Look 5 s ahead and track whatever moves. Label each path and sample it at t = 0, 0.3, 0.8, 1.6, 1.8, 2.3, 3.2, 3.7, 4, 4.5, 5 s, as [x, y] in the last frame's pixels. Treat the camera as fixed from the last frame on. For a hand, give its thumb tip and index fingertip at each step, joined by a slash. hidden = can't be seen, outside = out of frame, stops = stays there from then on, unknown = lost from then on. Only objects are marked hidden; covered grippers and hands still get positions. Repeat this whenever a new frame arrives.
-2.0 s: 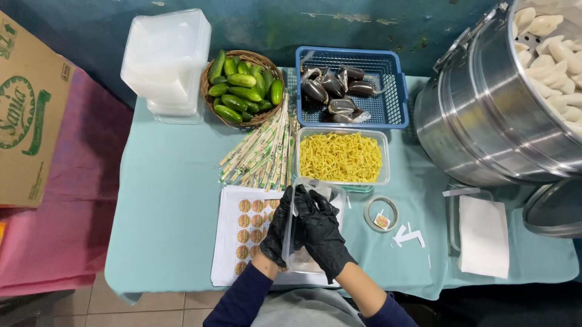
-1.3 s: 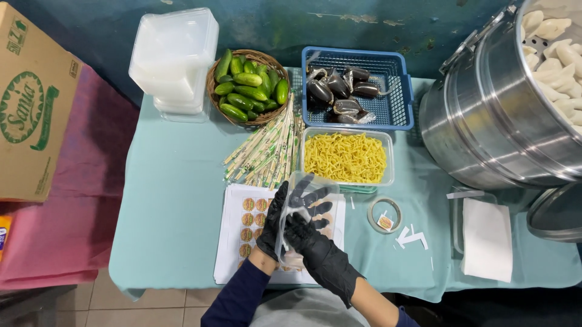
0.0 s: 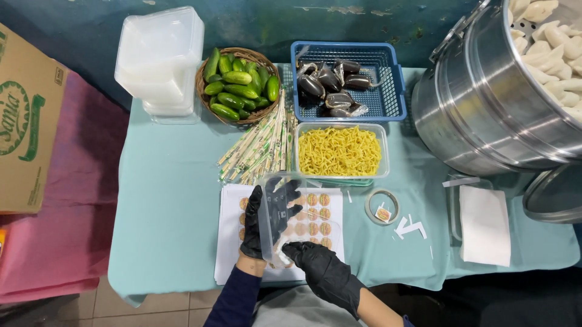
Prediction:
clear plastic food container: [296, 219] [296, 224] [327, 199] [343, 203] [346, 206] [317, 216] [311, 200] [313, 207] [315, 209] [317, 208] [319, 203]
clear plastic lid: hidden hidden [287, 230] [284, 233] [285, 231] [224, 197] [300, 218] [302, 217] [305, 224] [304, 220] [302, 218]
crumpled white tissue: [284, 252] [284, 251] [361, 236] [378, 241] [381, 245] [353, 240] [327, 189] [292, 217] [317, 187] [288, 219] [309, 232]
left hand: [258, 189]/[280, 175] [254, 197]/[269, 178] [259, 219]/[254, 201] [267, 222]/[262, 226] [259, 229]/[261, 216] [193, 219]/[193, 203] [294, 231]/[299, 207] [303, 237]/[304, 200] [302, 246]/[297, 194] [297, 241]/[299, 221] [266, 206]/[296, 188]
right hand: [311, 263]/[284, 248] [280, 272]/[272, 253] [365, 231]/[353, 232] [386, 247]/[372, 237] [386, 245]/[377, 240] [353, 245]/[348, 238] [330, 203]/[327, 184] [293, 232]/[297, 197] [294, 236]/[291, 204] [300, 239]/[290, 209] [322, 254]/[292, 245]

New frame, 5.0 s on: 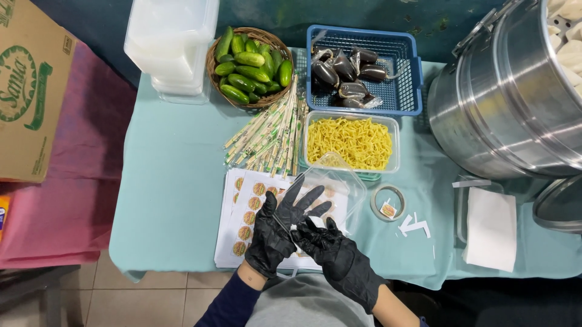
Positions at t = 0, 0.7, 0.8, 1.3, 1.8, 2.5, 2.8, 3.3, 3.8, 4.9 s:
clear plastic food container: [326, 195] [331, 197] [330, 201] [338, 200] [324, 183] [328, 191] [329, 197] [320, 209] [317, 199] [357, 213]
clear plastic lid: [307, 209] [312, 212] [313, 217] [319, 213] [310, 199] [310, 208] [312, 213] [311, 222] [307, 213] [253, 212]
crumpled white tissue: [314, 223] [303, 224] [336, 185] [299, 231] [300, 226] [312, 216] [325, 192] [344, 172] [344, 198] [391, 207]
left hand: [272, 194]/[303, 178] [283, 198]/[312, 183] [284, 199]/[314, 183] [291, 195]/[318, 183] [275, 187]/[301, 170] [279, 193]/[305, 178] [284, 196]/[311, 184] [304, 219]/[317, 197] [292, 211]/[301, 188] [225, 207]/[247, 191]
right hand: [325, 247]/[296, 235] [326, 239]/[307, 213] [348, 233]/[325, 194] [323, 239]/[299, 219] [324, 247]/[300, 231] [331, 234]/[313, 211] [336, 221]/[322, 193] [348, 208]/[333, 173] [361, 221]/[342, 192] [386, 235]/[389, 200]

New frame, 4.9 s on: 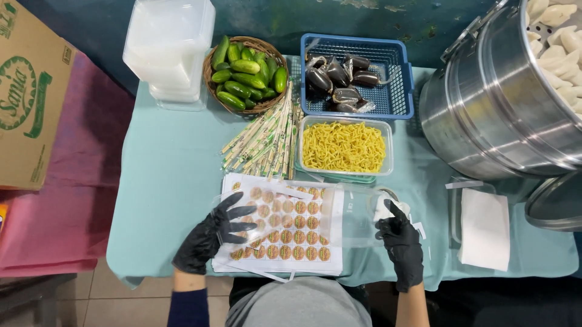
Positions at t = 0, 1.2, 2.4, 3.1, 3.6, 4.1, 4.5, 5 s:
clear plastic food container: [355, 216] [320, 210] stops
plump white dumpling: hidden hidden hidden outside [427, 162] [304, 202] [298, 198] [298, 198]
left hand: [223, 211]/[245, 195] [297, 212]/[282, 191] [239, 202]/[231, 184] [242, 203]/[238, 185] [267, 211]/[264, 192] [291, 221]/[287, 195] stops
right hand: [383, 237]/[386, 202] [356, 218]/[361, 201] [574, 77]/[579, 70] outside [430, 167]/[417, 160] [302, 213]/[303, 194] [295, 205]/[295, 191] [300, 198]/[302, 187]

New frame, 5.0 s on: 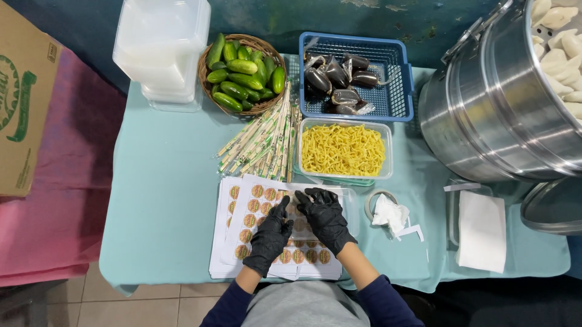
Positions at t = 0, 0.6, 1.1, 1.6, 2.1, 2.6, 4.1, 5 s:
pair of long white dumpling rolls: hidden hidden hidden [560, 85] [565, 78] [435, 171] [308, 227] [315, 228]
left hand: [290, 223]/[288, 196] [287, 223]/[282, 199] [286, 223]/[281, 199] [287, 223]/[281, 198] [286, 224]/[281, 199] [287, 221]/[281, 199] [287, 222]/[287, 201] [310, 241]/[311, 217]
right hand: [300, 202]/[301, 191] outside/[581, 91] [581, 114]/[577, 96] [560, 104]/[565, 81] [570, 98]/[578, 76] [437, 175]/[426, 160] [300, 219]/[307, 211] [351, 199]/[345, 193]

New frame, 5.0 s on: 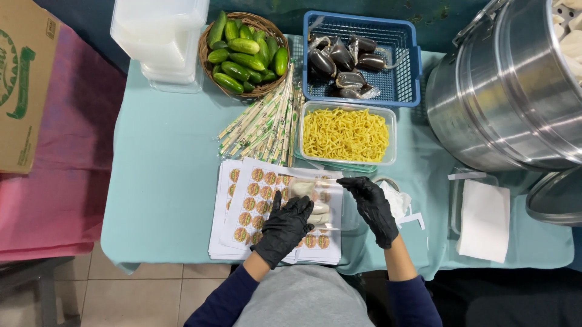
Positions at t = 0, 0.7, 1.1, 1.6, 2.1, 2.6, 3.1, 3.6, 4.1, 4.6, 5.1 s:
pair of long white dumpling rolls: [317, 213] [302, 218] [301, 217] [303, 216] [300, 217] [309, 212] stops
dark sauce packet: [322, 63] [322, 63] [322, 63] [322, 63] [322, 63] [322, 63] [322, 63] [322, 63] [322, 63] [322, 53] [342, 60]
left hand: [312, 225]/[313, 201] [290, 207]/[289, 189] [291, 210]/[285, 191] [291, 212]/[288, 195] [292, 215]/[293, 197] [288, 214]/[288, 197] [318, 231]/[314, 204] [315, 229]/[311, 200] [281, 212]/[271, 187] [266, 213]/[255, 187] [276, 212]/[267, 186]
right hand: [355, 183]/[348, 177] [298, 215]/[298, 202] [299, 212]/[296, 201] [297, 202]/[301, 196] [302, 213]/[299, 197] [321, 188]/[322, 180] [307, 212]/[306, 202] [321, 176]/[329, 164] [329, 85]/[329, 68] [317, 64]/[322, 48] [337, 73]/[338, 50]

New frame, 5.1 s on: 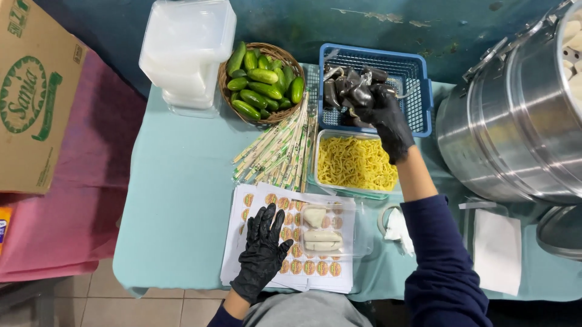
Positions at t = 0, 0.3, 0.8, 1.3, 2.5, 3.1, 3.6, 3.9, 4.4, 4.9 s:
dark sauce packet: [361, 95] [374, 192] [350, 239] [349, 242] [370, 227] [358, 236] [354, 243] [368, 240] [358, 244] [355, 243]
left hand: [289, 239]/[283, 213] [316, 246]/[313, 219] [326, 239]/[324, 217] [333, 240]/[331, 219] [352, 245]/[340, 216] [352, 243]/[341, 221] [348, 249]/[340, 219] [338, 241]/[338, 222] [333, 244]/[332, 234] [331, 241]/[334, 231]
right hand: [356, 108]/[357, 86] [369, 208]/[375, 197] [358, 248]/[351, 230] [343, 246]/[341, 232] [380, 224]/[378, 217] [359, 242]/[360, 233] [354, 251]/[358, 227] [366, 238]/[369, 220] [357, 244]/[360, 230] [356, 233]/[363, 229]

